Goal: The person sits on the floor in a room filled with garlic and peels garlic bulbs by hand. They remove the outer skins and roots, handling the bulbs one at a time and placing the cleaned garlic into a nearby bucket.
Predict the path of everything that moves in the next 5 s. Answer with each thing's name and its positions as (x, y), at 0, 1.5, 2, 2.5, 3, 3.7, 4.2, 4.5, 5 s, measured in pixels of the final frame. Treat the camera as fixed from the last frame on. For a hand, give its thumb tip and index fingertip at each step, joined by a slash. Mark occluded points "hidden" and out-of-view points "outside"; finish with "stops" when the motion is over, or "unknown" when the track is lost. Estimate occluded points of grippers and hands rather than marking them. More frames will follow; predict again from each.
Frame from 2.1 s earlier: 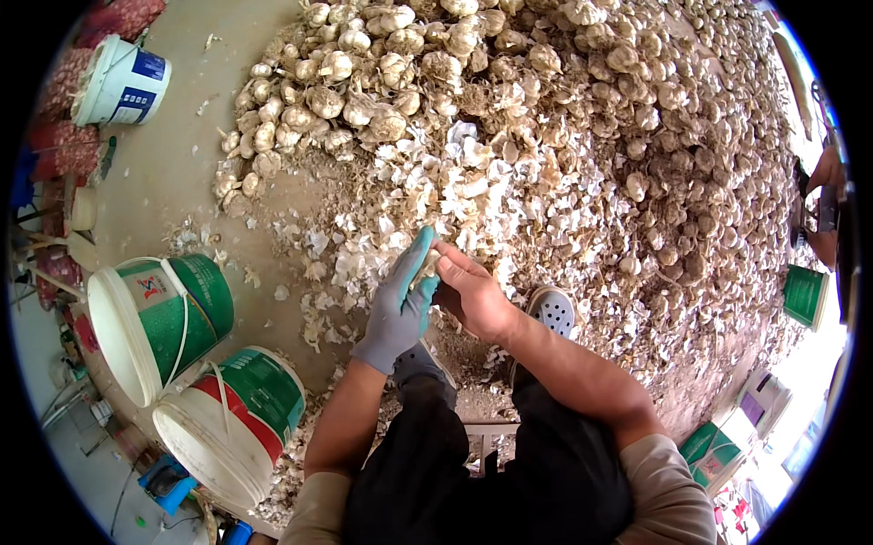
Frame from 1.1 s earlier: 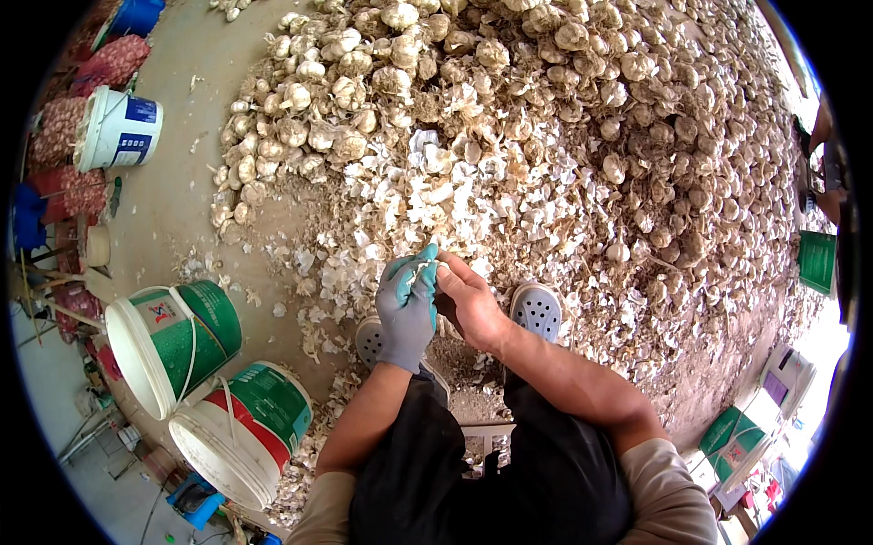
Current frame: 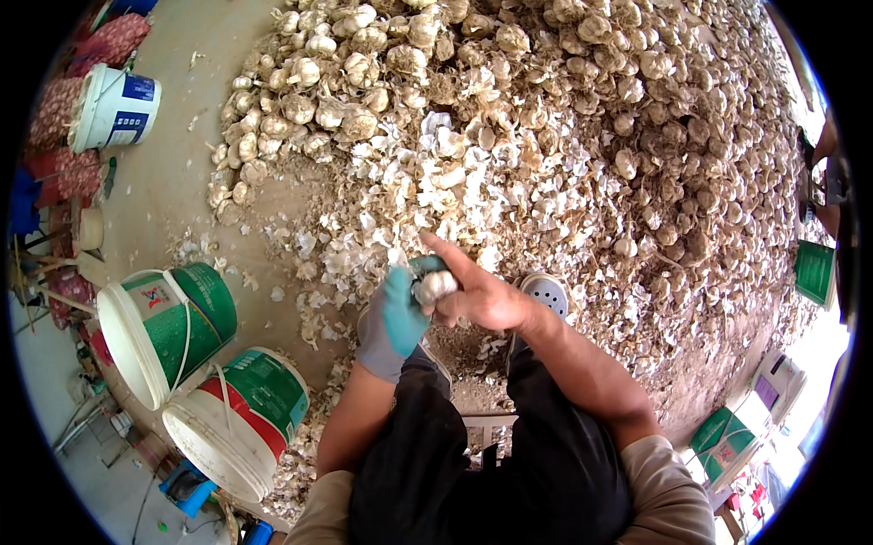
small garlic bulb: (435, 286) (437, 271) (433, 280) (418, 284) (379, 310) hidden hidden hidden hidden
white garlic bulb: (330, 114) (330, 114) (330, 114) (330, 114) (330, 114) (330, 114) (357, 216) (419, 265) (431, 280)
left hand: (404, 261)/(443, 270) (428, 270)/(436, 255) (426, 282)/(432, 256) (388, 255)/(425, 252) (359, 294)/(378, 292) (319, 158)/(297, 143) (330, 201)/(352, 199) (387, 251)/(407, 248) (401, 264)/(417, 244)
right hand: (442, 306)/(422, 239) (441, 267)/(435, 245) (446, 253)/(435, 257) (421, 282)/(418, 270) (435, 274)/(433, 275) (437, 277)/(444, 283) (418, 265)/(426, 249) (403, 268)/(423, 249) (424, 304)/(421, 258)

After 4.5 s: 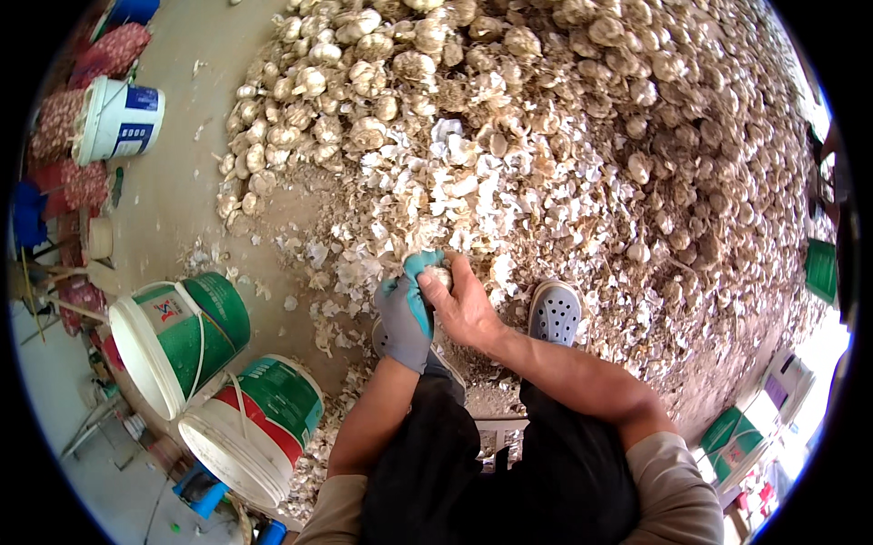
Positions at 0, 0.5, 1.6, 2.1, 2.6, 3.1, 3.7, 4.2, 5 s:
white garlic bulb: (435, 279) (447, 295) (413, 288) (417, 282) (420, 286) (423, 275) (418, 301) (417, 303) (424, 293)
left hand: (403, 265)/(422, 260) (417, 279)/(432, 256) (398, 268)/(421, 247) (397, 270)/(422, 250) (410, 276)/(421, 254) (414, 274)/(421, 247) (404, 275)/(418, 270) (394, 269)/(415, 261) (379, 263)/(416, 242)
right hand: (419, 282)/(438, 261) (439, 316)/(436, 271) (426, 302)/(428, 273) (423, 303)/(432, 277) (438, 294)/(435, 278) (433, 294)/(437, 266) (422, 316)/(424, 287) (427, 312)/(426, 286) (419, 316)/(434, 272)

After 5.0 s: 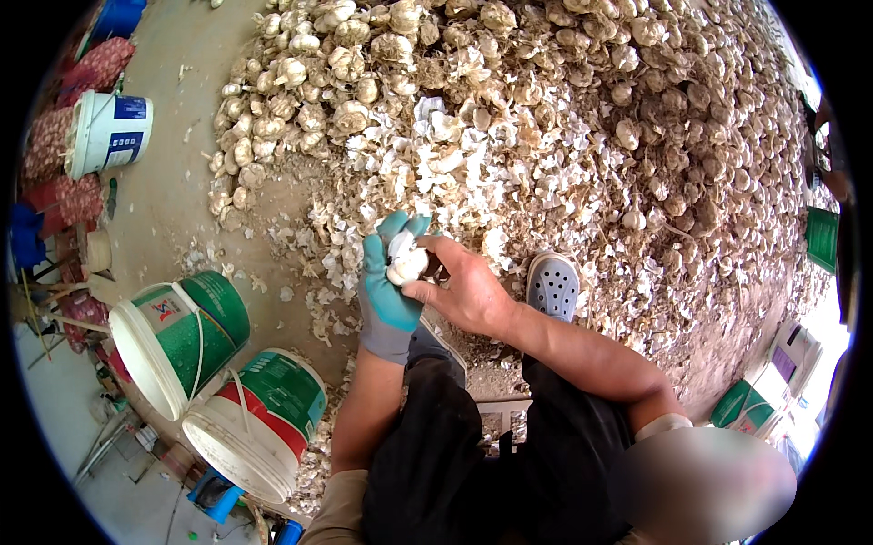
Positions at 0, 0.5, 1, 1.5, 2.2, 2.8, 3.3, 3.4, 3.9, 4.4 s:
white garlic bulb: (408, 264) (414, 271) (409, 268) hidden hidden hidden (434, 294) (428, 292) (436, 283) hidden
brownish garlic bulb: (351, 117) (351, 117) (351, 117) (351, 117) (421, 227) (426, 253) (428, 247) (425, 247) (425, 241) (420, 253)
left hand: (364, 242)/(401, 219) (381, 229)/(407, 212) (363, 229)/(406, 219) (341, 130)/(321, 127) (438, 259)/(401, 200) (436, 261)/(415, 223) (406, 240)/(422, 234) (398, 239)/(420, 234) (390, 227)/(404, 228) (401, 234)/(420, 223)
right hand: (407, 292)/(420, 247) (428, 284)/(425, 250) (423, 283)/(408, 229) (430, 239)/(433, 208) (428, 252)/(416, 224) (464, 215)/(459, 235) (423, 268)/(429, 238) (419, 265)/(426, 235) (434, 240)/(441, 228) (421, 269)/(432, 240)

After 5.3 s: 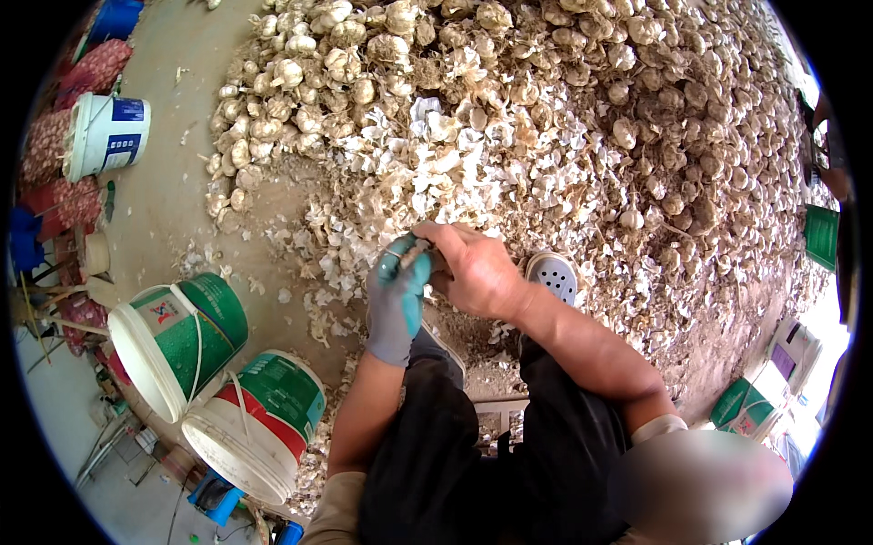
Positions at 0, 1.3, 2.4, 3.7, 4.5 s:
brownish garlic bulb: (419, 255) (416, 265) hidden (408, 314) hidden
left hand: (409, 257)/(414, 228) (379, 243)/(412, 234) (342, 179)/(341, 173) (374, 283)/(407, 277) (189, 469)/(179, 465)
right hand: (432, 276)/(424, 231) (435, 278)/(428, 242) (434, 243)/(437, 245) (399, 278)/(405, 280) (585, 309)/(585, 300)

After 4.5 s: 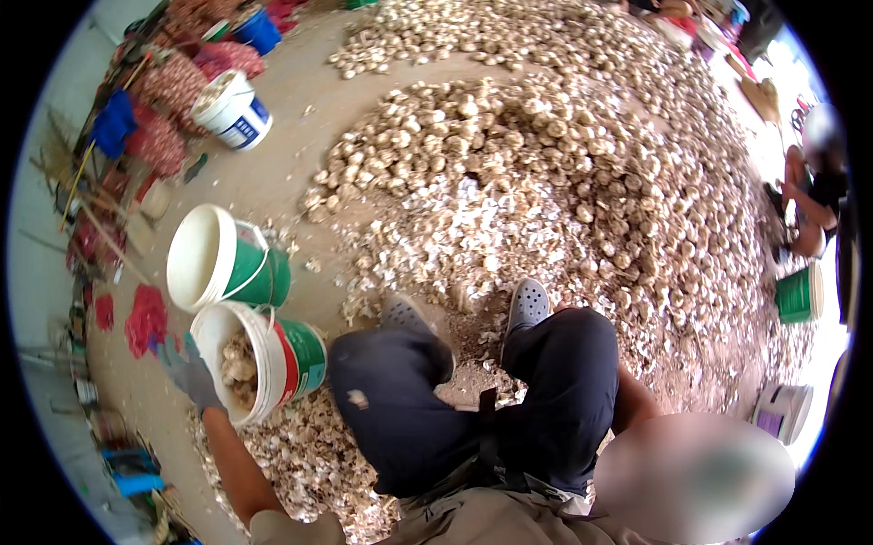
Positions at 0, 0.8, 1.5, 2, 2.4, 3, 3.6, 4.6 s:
bunch of unpeeled garlic bulbs: hidden hidden hidden (629, 232) (629, 232) (629, 232) (584, 203) (550, 256)
left hand: (183, 335)/(173, 331) (443, 221)/(418, 210) (456, 392)/(448, 377) (447, 332)/(431, 316) (515, 315)/(507, 297) (517, 278)/(505, 271) (520, 279)/(508, 272) (489, 289)/(486, 285)
right hand: (553, 309)/(554, 312) (510, 215)/(525, 213) (468, 378)/(460, 364) (592, 322)/(596, 328) (629, 290)/(635, 298) (670, 218)/(679, 228) (575, 206)/(581, 203) (502, 309)/(504, 291)

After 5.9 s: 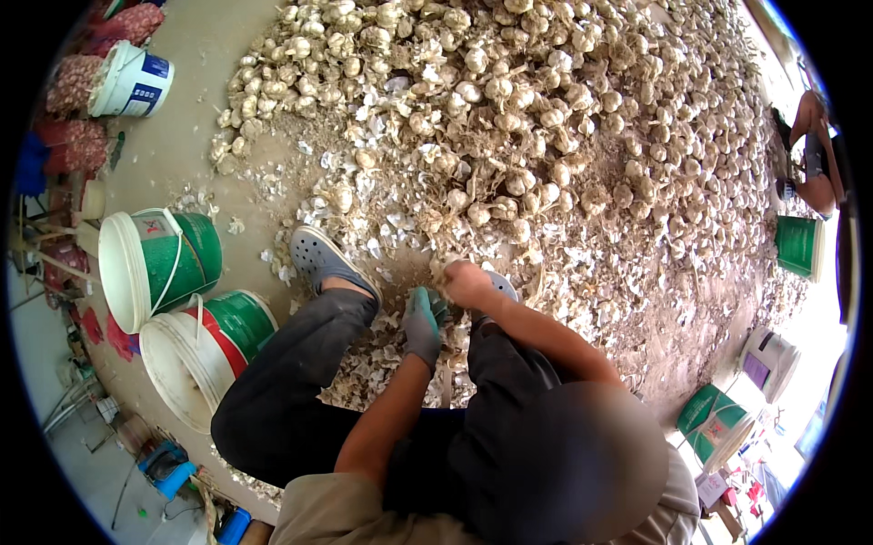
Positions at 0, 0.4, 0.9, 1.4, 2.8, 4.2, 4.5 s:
large garlic bulb: (442, 277) (453, 238) (435, 239) (449, 250) (429, 249) (433, 243) (442, 243)
left hand: (416, 284)/(431, 286) (432, 217)/(460, 219) (410, 228)/(433, 217) (433, 227)/(447, 226) (422, 221)/(429, 222) (425, 225)/(430, 220) (423, 222)/(438, 218)
right hand: (441, 287)/(446, 277) (454, 236)/(456, 234) (468, 229)/(464, 237) (440, 269)/(455, 232) (432, 268)/(443, 230) (430, 266)/(444, 238) (440, 264)/(451, 238)

